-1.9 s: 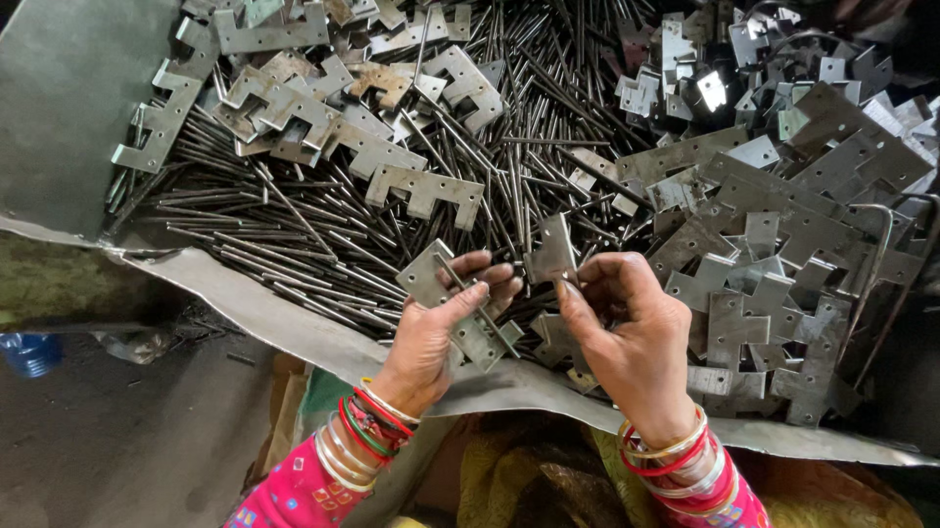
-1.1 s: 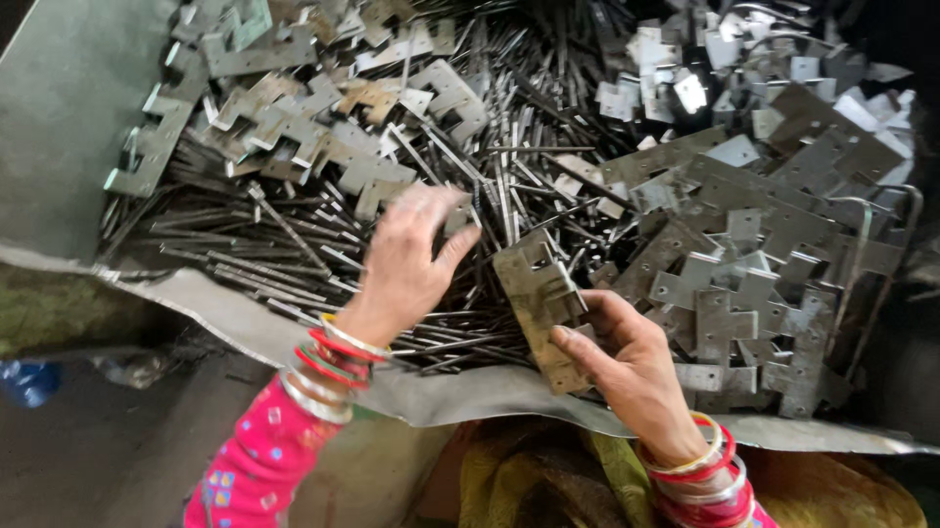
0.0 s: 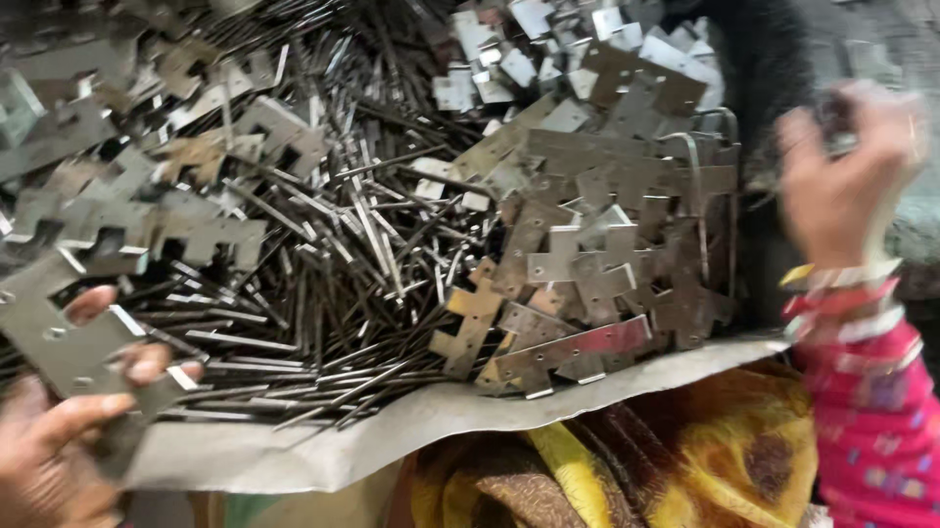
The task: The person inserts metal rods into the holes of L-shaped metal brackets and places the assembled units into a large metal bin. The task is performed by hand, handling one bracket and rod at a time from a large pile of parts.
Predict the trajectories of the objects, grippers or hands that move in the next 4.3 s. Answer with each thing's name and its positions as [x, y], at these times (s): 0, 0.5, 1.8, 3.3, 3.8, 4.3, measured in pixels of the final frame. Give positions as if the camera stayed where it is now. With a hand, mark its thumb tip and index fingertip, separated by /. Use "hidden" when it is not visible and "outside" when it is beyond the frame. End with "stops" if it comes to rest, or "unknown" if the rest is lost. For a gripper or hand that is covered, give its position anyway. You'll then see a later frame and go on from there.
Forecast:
notched steel hinge plate: [81, 352] [244, 337] [293, 378] [871, 92] hidden hidden
notched steel hinge plate: [570, 352] [509, 362] [348, 382] [886, 87] hidden hidden
thin metal rod: hidden hidden [340, 364] [917, 71] hidden hidden
notched steel hinge plate: [209, 235] [209, 235] [209, 235] [172, 350] [261, 374] [388, 314]
notched steel hinge plate: hidden hidden hidden hidden [524, 312] [548, 316]
left hand: [104, 414]/[101, 348] [290, 382]/[279, 366] [299, 347]/[329, 325] [76, 378]/[70, 315] [249, 434]/[286, 347] [375, 349]/[353, 340]
right hand: [799, 146]/[819, 126] [484, 348]/[504, 311] [361, 447]/[350, 401] [906, 91]/outside [513, 347]/[516, 299] [558, 294]/[561, 264]

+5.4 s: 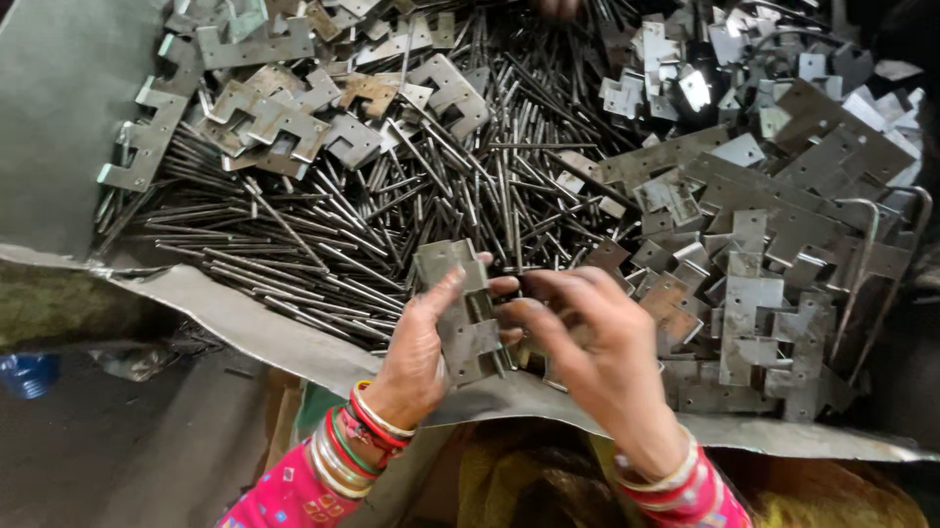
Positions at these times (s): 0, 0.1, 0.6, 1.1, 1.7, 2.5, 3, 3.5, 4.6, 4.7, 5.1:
notched steel hinge plate: [455, 308] [453, 307] [535, 308] [588, 293] outside hidden hidden hidden hidden hidden hidden
notched steel hinge plate: [473, 331] [474, 330] [552, 290] [606, 284] outside hidden hidden hidden hidden hidden hidden
thin metal rod: [489, 311] [487, 303] [571, 290] [857, 272] outside hidden hidden hidden hidden hidden hidden
notched steel hinge plate: hidden hidden hidden [372, 195] [348, 274] [344, 220] [435, 177] [280, 161] [545, 310] [547, 317] [604, 285]
notched steel hinge plate: hidden hidden hidden hidden hidden [586, 319] [574, 327] [585, 316] [563, 298] [565, 303] [623, 283]
thin metal rod: hidden hidden hidden hidden hidden hidden hidden [335, 174] [580, 293] [582, 299] hidden
left hand: [440, 261]/[494, 255] [452, 268]/[489, 253] [386, 152]/[373, 136] [390, 202]/[380, 191] [339, 259]/[340, 240] [361, 260]/[378, 179] [421, 190]/[412, 181] [320, 134]/[333, 140] [421, 166]/[398, 151] [388, 145]/[374, 125] [409, 139]/[402, 132]
right hand: [525, 312]/[525, 284] [539, 316]/[543, 282] [568, 329]/[566, 305] [625, 320]/[626, 292] outside [589, 344]/[618, 334] [585, 362]/[593, 342] [596, 342]/[609, 325] [571, 334]/[571, 311] [571, 338]/[572, 315] [633, 327]/[642, 304]

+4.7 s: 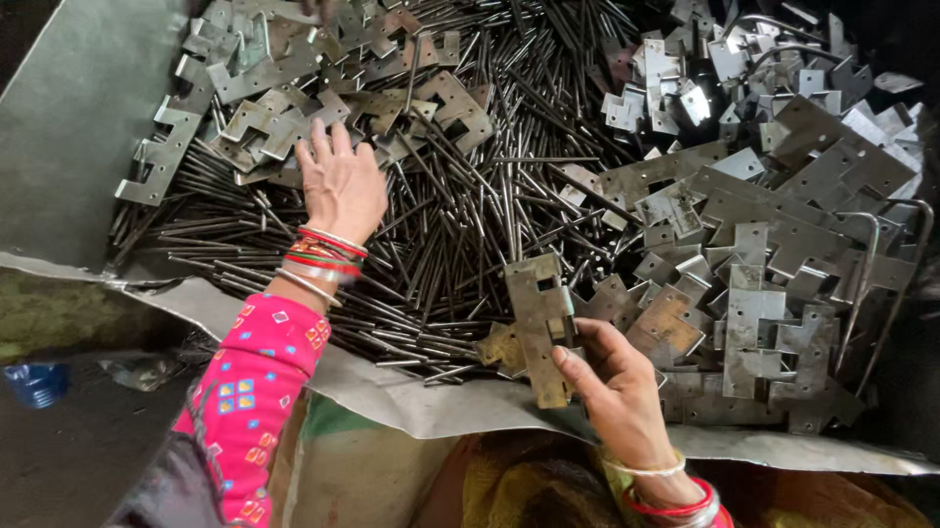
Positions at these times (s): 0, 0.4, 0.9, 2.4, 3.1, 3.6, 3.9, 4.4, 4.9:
notched steel hinge plate: [535, 331] [589, 299] outside hidden hidden hidden hidden hidden hidden
notched steel hinge plate: [552, 317] [608, 296] outside hidden hidden hidden hidden hidden hidden
notched steel hinge plate: hidden hidden [258, 243] [354, 169] [460, 317] [518, 307] [530, 316] outside hidden
notched steel hinge plate: hidden hidden [565, 365] [516, 348] [474, 325] [538, 298] [548, 306] outside hidden
thin metal rod: hidden hidden hidden hidden [488, 303] [553, 285] [563, 291] hidden hidden
notched steel hinge plate: hidden hidden hidden [281, 131] [281, 131] [281, 131] [273, 108] [271, 146] [269, 192]
left hand: [375, 164]/[361, 145] [386, 162]/[381, 155] [285, 223]/[308, 238] [398, 200]/[397, 189] [429, 265]/[490, 273] [441, 219]/[423, 205] [336, 160]/[318, 122] unknown
right hand: [557, 352]/[560, 329] [618, 340]/[628, 316] outside [536, 362]/[543, 340] [490, 326]/[504, 294] [539, 341]/[538, 311] [548, 342]/[551, 316] outside outside

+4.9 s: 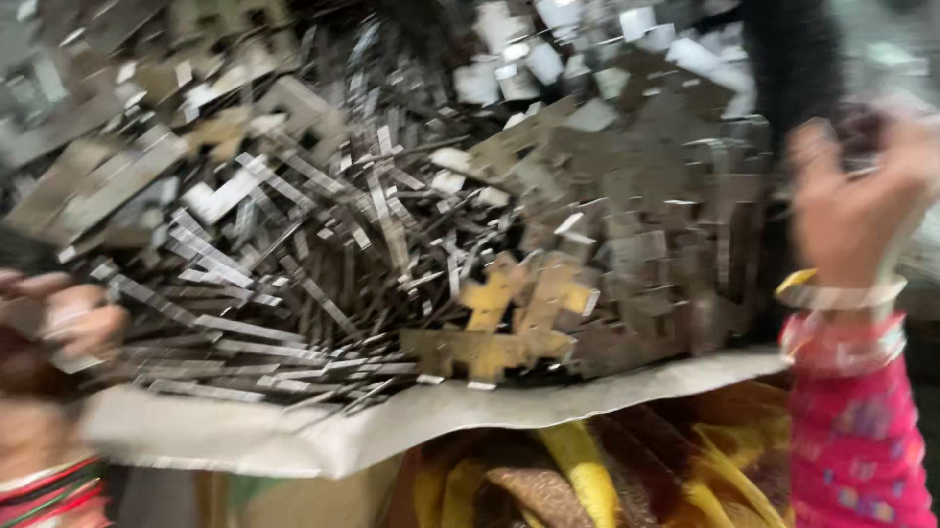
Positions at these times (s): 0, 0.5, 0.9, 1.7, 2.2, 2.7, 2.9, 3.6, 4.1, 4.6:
notched steel hinge plate: [44, 301] [119, 311] [324, 346] [265, 395] [383, 349] [423, 336] [591, 228] [888, 103] hidden hidden
notched steel hinge plate: [463, 355] [417, 363] [420, 348] [333, 368] [426, 319] [451, 319] [604, 235] hidden hidden hidden
thin metal rod: hidden hidden hidden [333, 340] [440, 311] [464, 302] hidden hidden hidden hidden
notched steel hinge plate: hidden hidden hidden hidden hidden hidden hidden [91, 290] [245, 305] [356, 339]
notched steel hinge plate: hidden hidden hidden hidden hidden hidden [460, 345] [460, 345] [409, 345] [501, 311]
left hand: outside/[20, 324] [208, 332]/[231, 290] [325, 330]/[320, 330] [280, 324]/[347, 306] [247, 259]/[229, 252] [162, 229]/[160, 235] [139, 248]/[132, 248] [94, 295]/[125, 276] [288, 348]/[276, 338] [319, 359]/[321, 362]
right hand: [790, 157]/[823, 139] [452, 361]/[448, 354] [448, 359]/[451, 336] [356, 382]/[360, 348] [437, 355]/[429, 324] [463, 345]/[460, 314] [625, 277]/[636, 256] [726, 169]/[745, 155] [452, 350]/[433, 317] [516, 314]/[513, 277]

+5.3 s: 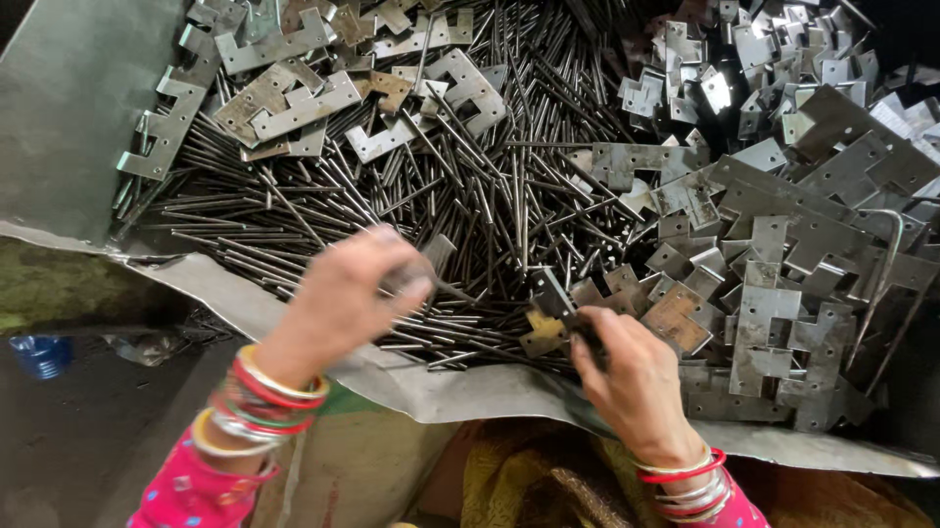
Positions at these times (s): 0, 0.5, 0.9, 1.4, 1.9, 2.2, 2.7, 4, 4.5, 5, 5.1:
notched steel hinge plate: [423, 264] [441, 294] [462, 315] [776, 249] outside outside outside hidden hidden hidden hidden
notched steel hinge plate: [558, 305] [564, 260] [481, 326] [808, 250] outside outside outside hidden hidden hidden hidden
thin metal rod: [452, 290] [469, 297] [492, 316] hidden hidden hidden hidden hidden hidden hidden hidden
U-shaped bent wire tool: [896, 293] [896, 293] [896, 293] [896, 293] [896, 293] [900, 297] outside outside [421, 133] [481, 265] [542, 250]
left hand: [421, 286]/[413, 277] [458, 267]/[478, 264] [444, 259]/[497, 263] [490, 315]/[506, 307] [475, 337]/[476, 312] [488, 336]/[489, 311] [497, 336]/[494, 318] [313, 208]/[284, 202] [295, 199]/[252, 182] [334, 224]/[307, 217] [339, 229]/[313, 224]
right hand: [577, 340]/[583, 313] [568, 310]/[578, 282] [544, 339]/[554, 298] [831, 314]/[844, 296] outside [879, 324]/[899, 330] outside outside [498, 172]/[475, 131] [590, 322]/[565, 249] [640, 332]/[630, 264]

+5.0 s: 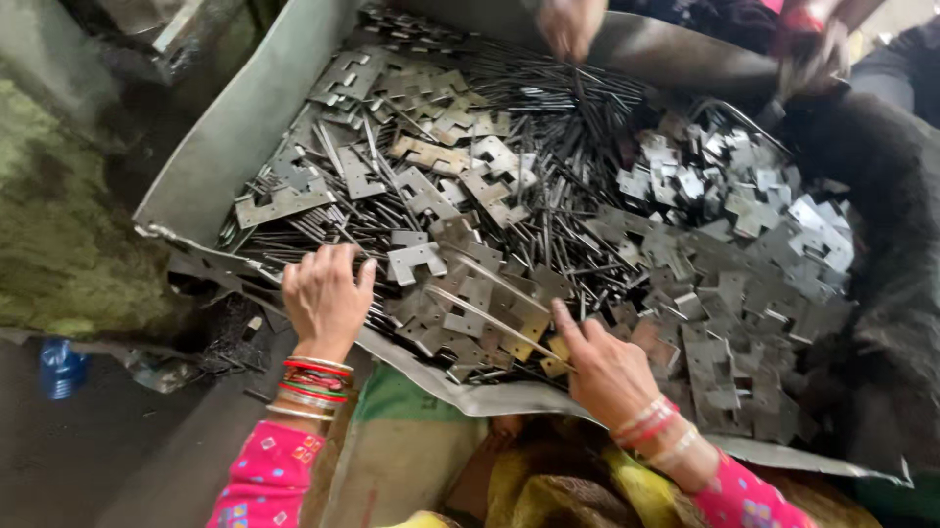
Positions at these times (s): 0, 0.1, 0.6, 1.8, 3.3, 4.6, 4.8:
U-shaped bent wire tool: [496, 301] [547, 291] [845, 354] stops
notched steel hinge plate: hidden hidden [466, 302] [460, 319] [518, 339] outside outside
notched steel hinge plate: hidden hidden hidden [659, 349] [551, 338] outside outside
notched steel hinge plate: hidden hidden hidden hidden hidden [529, 309] [464, 277]
left hand: [374, 259]/[352, 251] [378, 263]/[357, 257] [463, 290]/[433, 288] [466, 300]/[472, 299] [480, 295]/[512, 300] [518, 286]/[533, 286] [458, 260]/[477, 259]
right hand: [582, 355]/[565, 291] [622, 364]/[616, 305] [785, 382]/[849, 369] [677, 385]/[675, 358] [520, 379]/[543, 338] [773, 328]/[777, 327] [614, 365]/[604, 336]

